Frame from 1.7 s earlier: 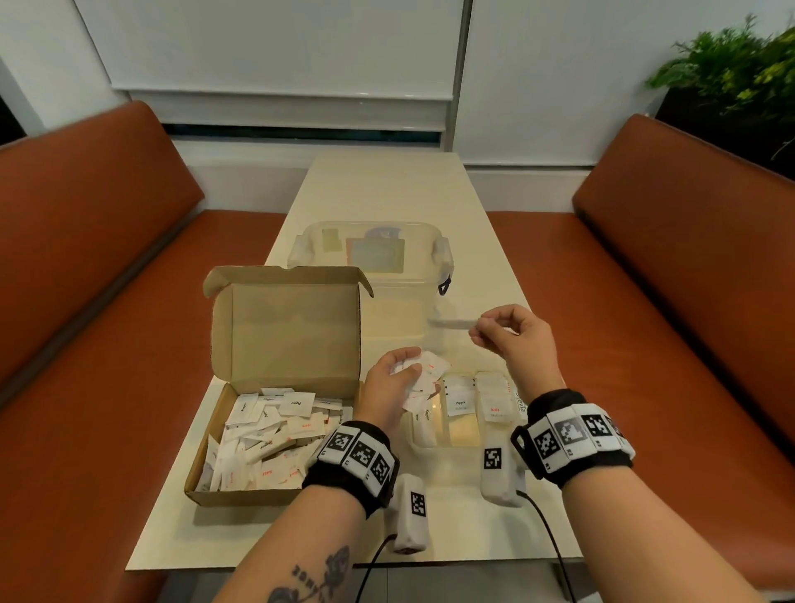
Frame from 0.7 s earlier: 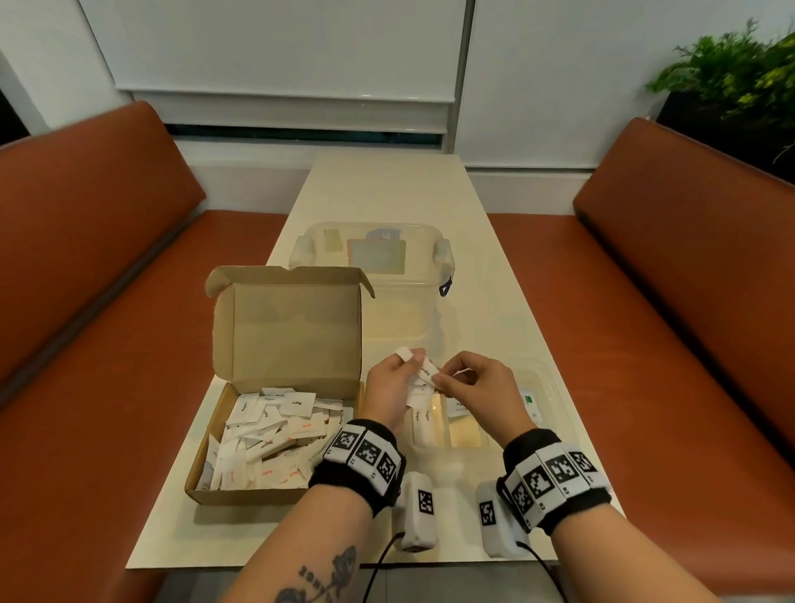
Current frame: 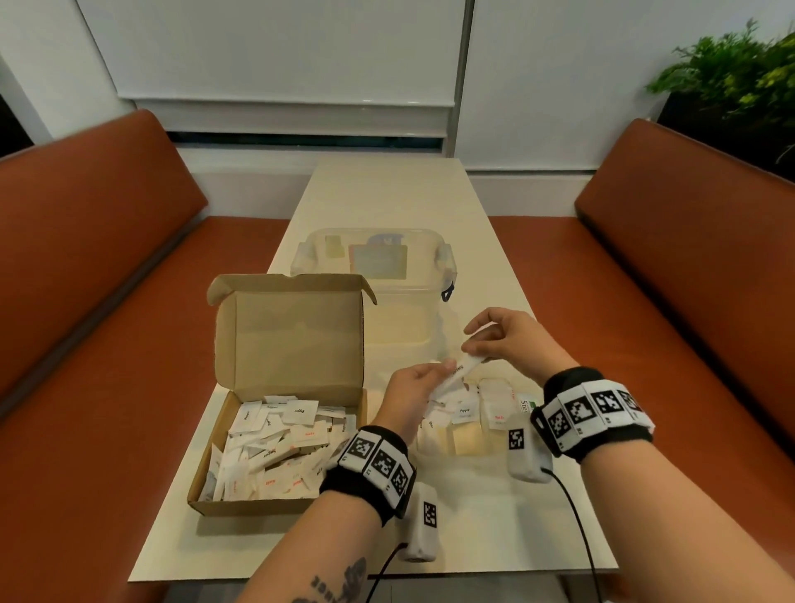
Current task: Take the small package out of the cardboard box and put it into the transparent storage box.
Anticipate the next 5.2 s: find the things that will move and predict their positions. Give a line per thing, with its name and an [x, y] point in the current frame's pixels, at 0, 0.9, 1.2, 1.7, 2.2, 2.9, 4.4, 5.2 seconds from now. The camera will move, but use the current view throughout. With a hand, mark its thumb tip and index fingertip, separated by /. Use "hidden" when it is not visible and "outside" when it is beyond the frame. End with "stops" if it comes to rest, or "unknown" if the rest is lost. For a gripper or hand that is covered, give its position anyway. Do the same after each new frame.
small bunch of white sachets: [447, 400] [418, 395] [417, 392] [415, 392] [416, 394] [432, 397] [426, 397] [425, 395]
narrow white stick packet: [457, 374] [438, 405] hidden hidden hidden hidden hidden hidden
white sachet with dark print: hidden hidden hidden hidden hidden [434, 384] [460, 403] [458, 404]
left hand: [454, 362]/[459, 372] [413, 384]/[416, 363] [412, 386]/[414, 366] [412, 386]/[413, 365] [412, 386]/[415, 365] [418, 377]/[433, 361] [420, 392]/[425, 363] [421, 391]/[425, 364]
right hand: [466, 347]/[468, 335] [450, 388]/[450, 378] [437, 391]/[432, 396] [439, 402]/[437, 398] [436, 415]/[436, 396] [448, 380]/[448, 378] [476, 393]/[472, 394] [472, 395]/[466, 394]

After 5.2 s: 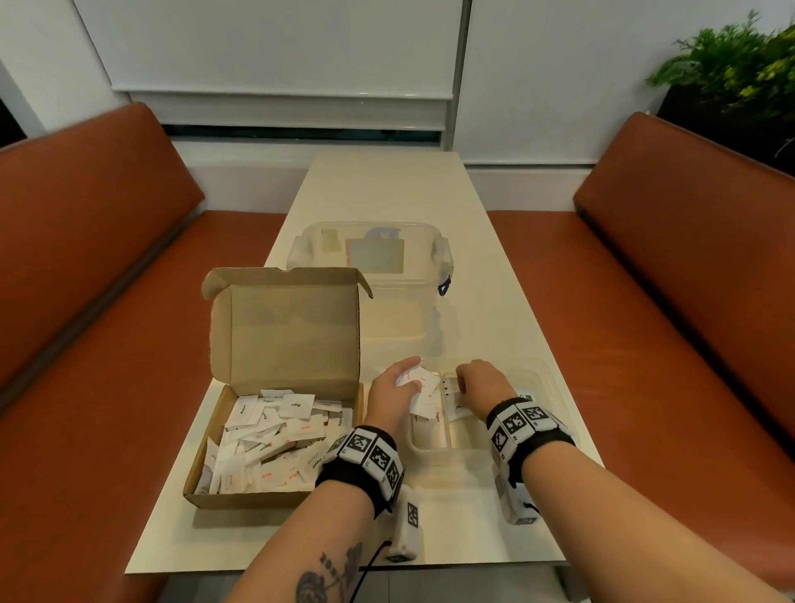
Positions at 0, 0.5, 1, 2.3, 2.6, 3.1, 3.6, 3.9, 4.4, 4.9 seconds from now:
small bunch of white sachets: [421, 389] [423, 393] [417, 392] [432, 408] [432, 408] [433, 407] [426, 379] [413, 377] [440, 379] [432, 375]
white sachet with red print: hidden [422, 374] [447, 365] [489, 396] [486, 395] [482, 390] hidden hidden hidden hidden
white sachet with red print: hidden hidden hidden hidden hidden hidden [440, 379] [448, 368] [469, 362] [491, 397]
left hand: [417, 385]/[422, 358] [420, 382]/[421, 349] [418, 385]/[421, 355] [431, 385]/[437, 377] [430, 386]/[436, 377] [428, 385]/[436, 378] [422, 372]/[417, 342] [414, 377]/[414, 348] [445, 389]/[443, 360] [437, 383]/[434, 356]
right hand: [468, 389]/[462, 388] [434, 377]/[441, 377] [465, 362]/[461, 360] [501, 403]/[497, 405] [508, 400]/[501, 401] [479, 386]/[485, 379] [439, 386]/[447, 377] [452, 368]/[462, 370] [472, 358]/[479, 364] [500, 410]/[497, 410]

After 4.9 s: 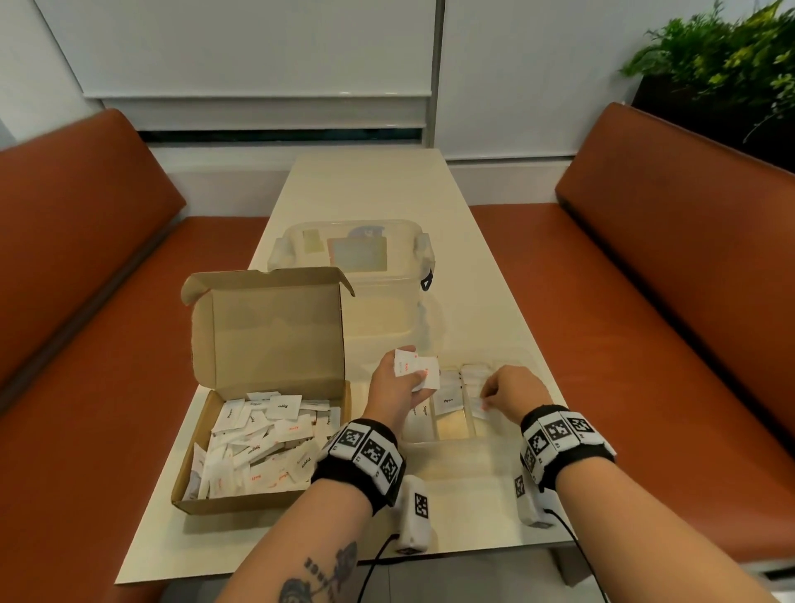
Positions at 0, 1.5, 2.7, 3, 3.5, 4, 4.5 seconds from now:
small bunch of white sachets: [417, 369] [430, 363] [424, 369] [426, 371] [441, 379] [434, 376] hidden
white sachet with red print: hidden [475, 367] [477, 396] [477, 395] hidden hidden hidden
white sachet with red print: hidden hidden hidden hidden [452, 370] [451, 372] [479, 393]
left hand: [422, 377]/[418, 350] [447, 372]/[442, 351] [441, 378]/[435, 358] [446, 380]/[437, 358] [442, 369]/[452, 367] [445, 369]/[447, 363] [440, 373]/[443, 367]
right hand: [486, 400]/[483, 401] [485, 363]/[485, 363] [486, 395]/[479, 397] [487, 393]/[477, 391] [462, 357]/[457, 357] [450, 367]/[460, 367] [487, 395]/[486, 392]

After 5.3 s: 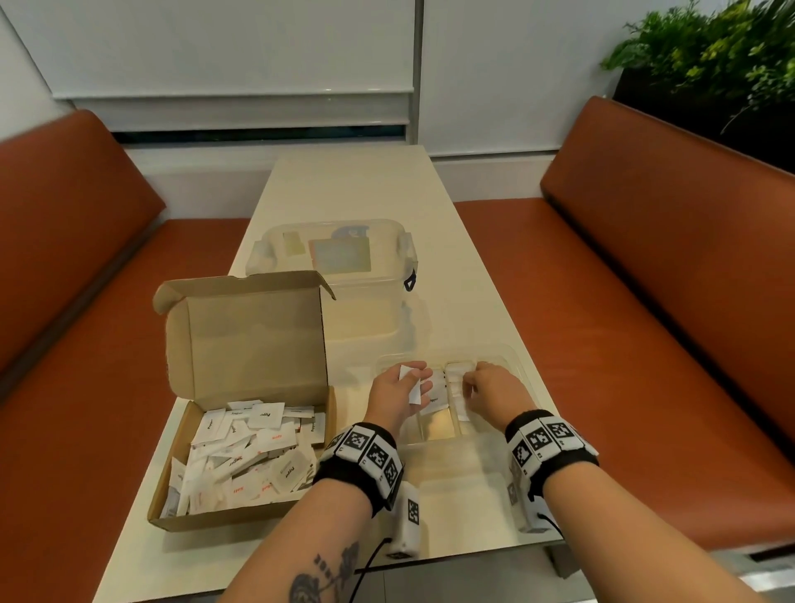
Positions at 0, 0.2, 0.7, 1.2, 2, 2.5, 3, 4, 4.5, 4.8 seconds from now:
white sachet with dark print: [411, 384] [417, 383] [425, 368] [428, 391] [425, 396] stops
left hand: [418, 370]/[427, 366] [407, 360]/[427, 356] [399, 359]/[402, 355] [368, 384]/[369, 374] [372, 377]/[367, 374] [228, 395]/[228, 386] [172, 447]/[178, 440] [172, 451]/[181, 446] stops
right hand: [470, 394]/[466, 397] [438, 364]/[442, 377] [434, 362]/[430, 361] [447, 378]/[437, 378] [412, 369]/[418, 366] [284, 409]/[286, 409] [262, 452]/[284, 421] [268, 493]/[288, 448] [315, 490]/[311, 461] [306, 497]/[302, 462]

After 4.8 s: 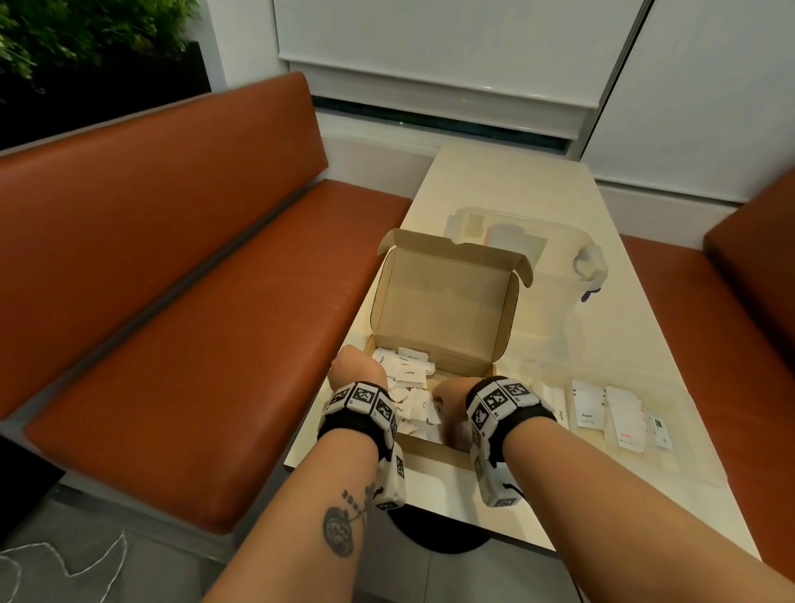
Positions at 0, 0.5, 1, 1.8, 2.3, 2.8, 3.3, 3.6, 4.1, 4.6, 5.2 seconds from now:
large bunch of white sachets: hidden [448, 401] [446, 371] [469, 370] [529, 341] [604, 374] [592, 386] [587, 383] [598, 383] [593, 365] [565, 345]
left hand: [354, 369]/[357, 368] [351, 369]/[357, 368] [416, 314]/[408, 317] [405, 318]/[411, 312] [516, 301]/[521, 316] [607, 364]/[610, 367] [603, 377]/[602, 374] [590, 379]/[592, 371] [608, 352]/[638, 363] [617, 371]/[619, 355] [577, 342]/[575, 334]
right hand: [451, 452]/[447, 420] [452, 406]/[450, 375] [442, 369]/[444, 339] [471, 372]/[476, 341] [529, 339]/[525, 330] [602, 371]/[604, 353] [594, 381]/[592, 360] [613, 371]/[600, 349] [608, 329]/[619, 329] [632, 321]/[632, 315] [572, 386]/[596, 337]

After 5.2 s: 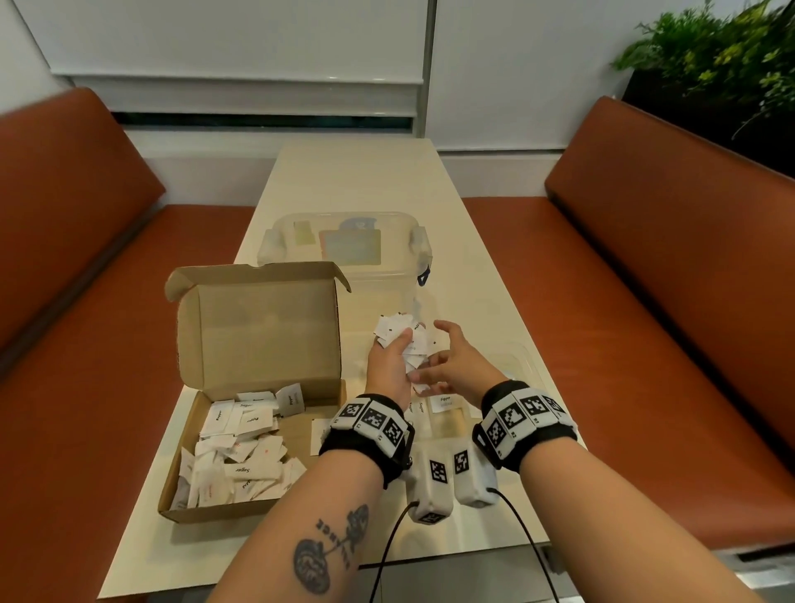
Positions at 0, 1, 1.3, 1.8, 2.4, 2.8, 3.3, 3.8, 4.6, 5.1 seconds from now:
large bunch of white sachets: [402, 339] [411, 341] [409, 340] [415, 343] [419, 346] [417, 348] [411, 343] [407, 343] [379, 351] [379, 351]
narrow white stick packet: hidden hidden hidden [454, 357] [461, 345] [457, 332] [459, 336] [452, 376] [410, 402] hidden
left hand: [410, 335]/[411, 325] [415, 333]/[418, 327] [417, 330]/[416, 325] [433, 347]/[425, 332] [437, 355]/[430, 341] [433, 353]/[426, 343] [425, 342]/[421, 332] [420, 342]/[417, 333] [390, 352]/[383, 345] [390, 353]/[382, 346]
right hand: [412, 382]/[430, 323] [453, 347]/[441, 341] [449, 359]/[439, 350] [443, 365]/[448, 355] [452, 344]/[458, 341] [456, 334]/[465, 330] [464, 336]/[461, 328] [441, 360]/[445, 355] [417, 389]/[413, 389] [414, 391]/[406, 383]

